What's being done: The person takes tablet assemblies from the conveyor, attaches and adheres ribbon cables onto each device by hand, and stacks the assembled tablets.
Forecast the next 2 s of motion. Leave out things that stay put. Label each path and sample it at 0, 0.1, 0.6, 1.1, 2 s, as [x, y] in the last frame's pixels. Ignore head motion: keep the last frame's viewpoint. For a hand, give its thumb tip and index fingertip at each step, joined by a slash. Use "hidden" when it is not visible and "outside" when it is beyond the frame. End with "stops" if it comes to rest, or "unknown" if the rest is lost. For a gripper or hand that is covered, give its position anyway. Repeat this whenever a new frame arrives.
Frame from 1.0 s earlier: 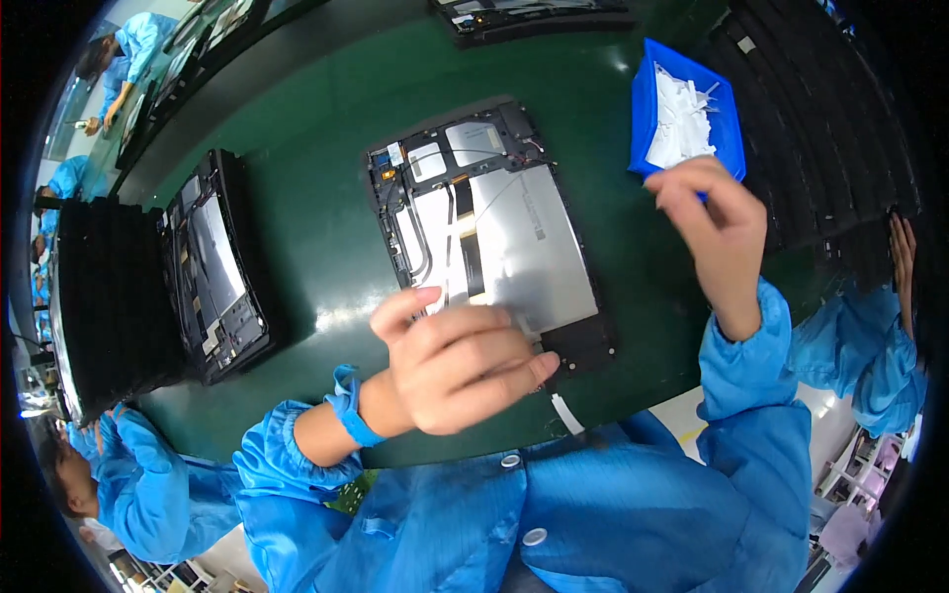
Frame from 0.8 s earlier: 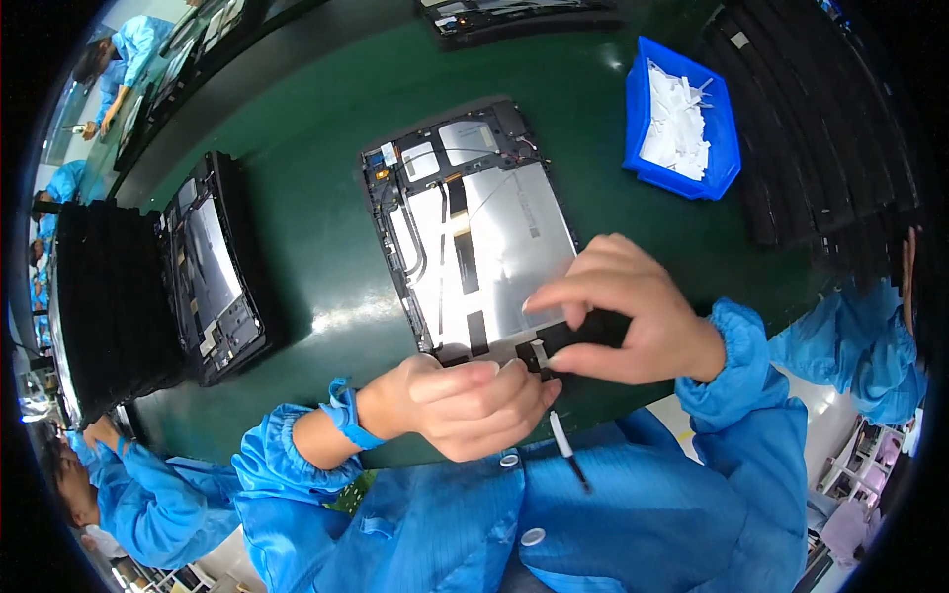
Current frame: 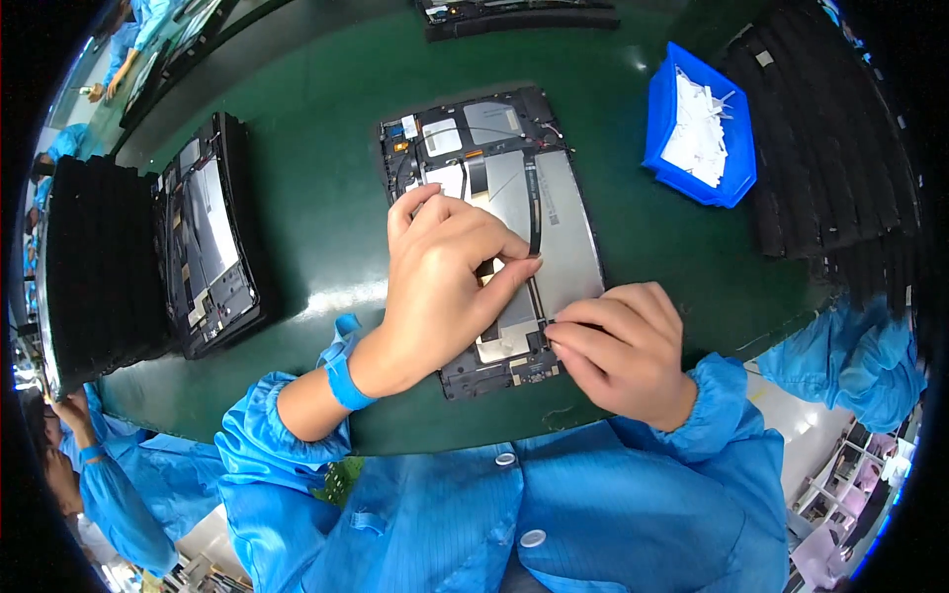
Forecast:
left hand: [524, 264]/[516, 261] [529, 268]/[510, 262] [526, 266]/[513, 265] [526, 267]/[510, 264] [514, 256]/[507, 203]
right hand: [566, 345]/[560, 332] [561, 345]/[555, 332] [563, 342]/[557, 331] [555, 344]/[556, 333] [540, 361]/[543, 296]

